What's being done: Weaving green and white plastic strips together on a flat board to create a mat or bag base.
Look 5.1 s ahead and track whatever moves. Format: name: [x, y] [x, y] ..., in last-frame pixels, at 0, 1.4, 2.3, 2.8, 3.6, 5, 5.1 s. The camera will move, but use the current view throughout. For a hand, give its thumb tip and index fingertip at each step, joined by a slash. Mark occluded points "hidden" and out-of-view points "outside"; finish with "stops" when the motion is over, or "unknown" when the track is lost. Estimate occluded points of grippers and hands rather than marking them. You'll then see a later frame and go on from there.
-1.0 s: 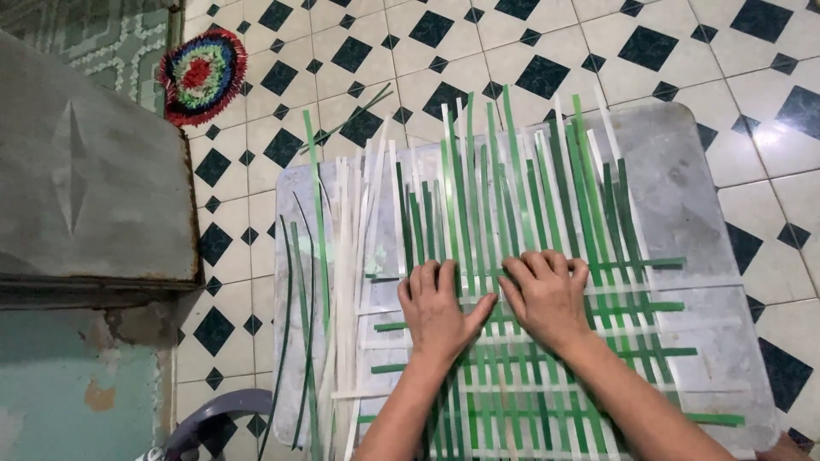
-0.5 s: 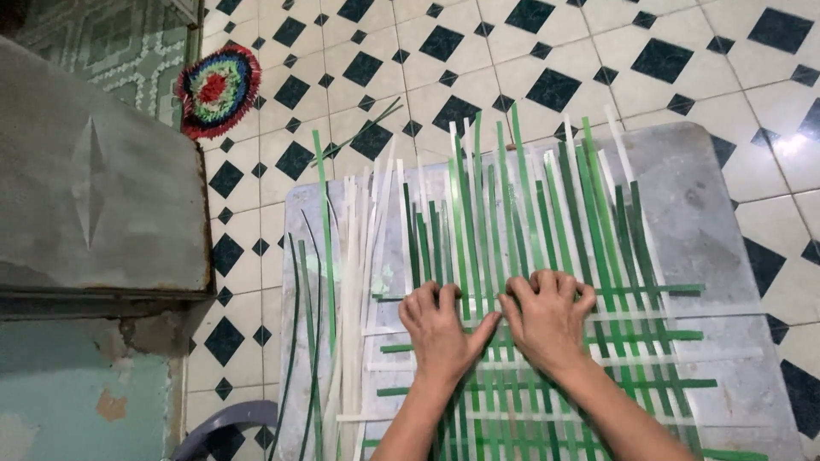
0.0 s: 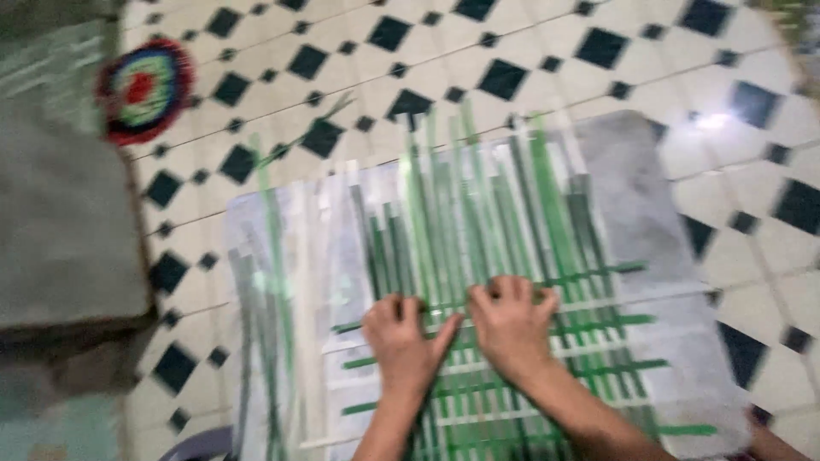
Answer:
green and white woven strip mat: [493, 333] [499, 351] [494, 352] [490, 349] [491, 356] [495, 351] [497, 350]
left hand: [458, 316]/[419, 310] [474, 358]/[426, 315] outside/[559, 399] outside/[555, 402] outside/[580, 400] outside/[574, 389] outside/[576, 387]
right hand: [473, 305]/[475, 295] [523, 335]/[548, 299] [520, 325]/[544, 287] [524, 326]/[542, 286] [522, 326]/[541, 286] outside/[702, 448] outside/[620, 444]

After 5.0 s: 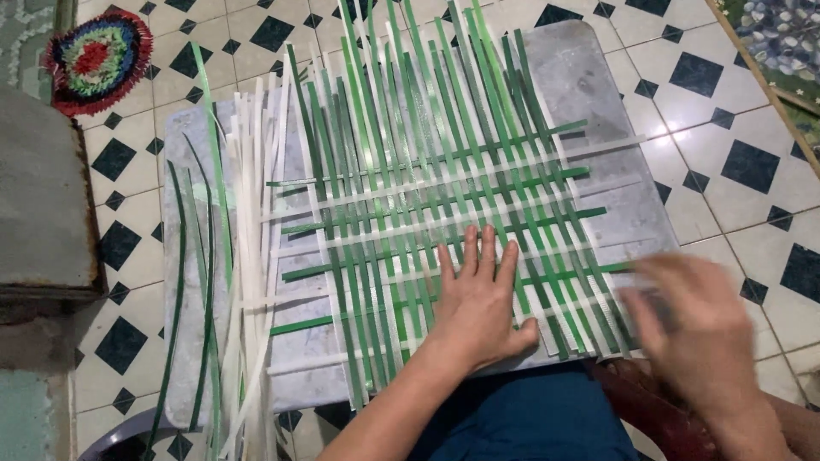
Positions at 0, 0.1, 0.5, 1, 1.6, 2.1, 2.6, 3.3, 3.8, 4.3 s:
green and white woven strip mat: [436, 211] [438, 212] [439, 211] [450, 196] [446, 194] [436, 197] [433, 198] [439, 203] [438, 196] [424, 195]
bunch of loose white plastic strips: [252, 262] [252, 262] [252, 262] [252, 262] [252, 262] [252, 262] [252, 262] [252, 262] [252, 262] [251, 233]
left hand: [536, 322]/[514, 241] [538, 322]/[517, 241] [533, 322]/[514, 242] [466, 304]/[475, 260] [405, 328]/[418, 275] [422, 348]/[414, 275] [404, 317]/[415, 279] [419, 330]/[392, 273] [418, 342]/[388, 273] [236, 256]/[235, 257]
right hand: [624, 301]/[635, 266] [571, 316]/[559, 282] [569, 325]/[553, 307] [570, 329]/[552, 303] [558, 318]/[552, 295] [460, 335]/[450, 292] [474, 326]/[453, 294] [459, 318]/[448, 299] [464, 338]/[450, 279] [314, 254]/[261, 196]

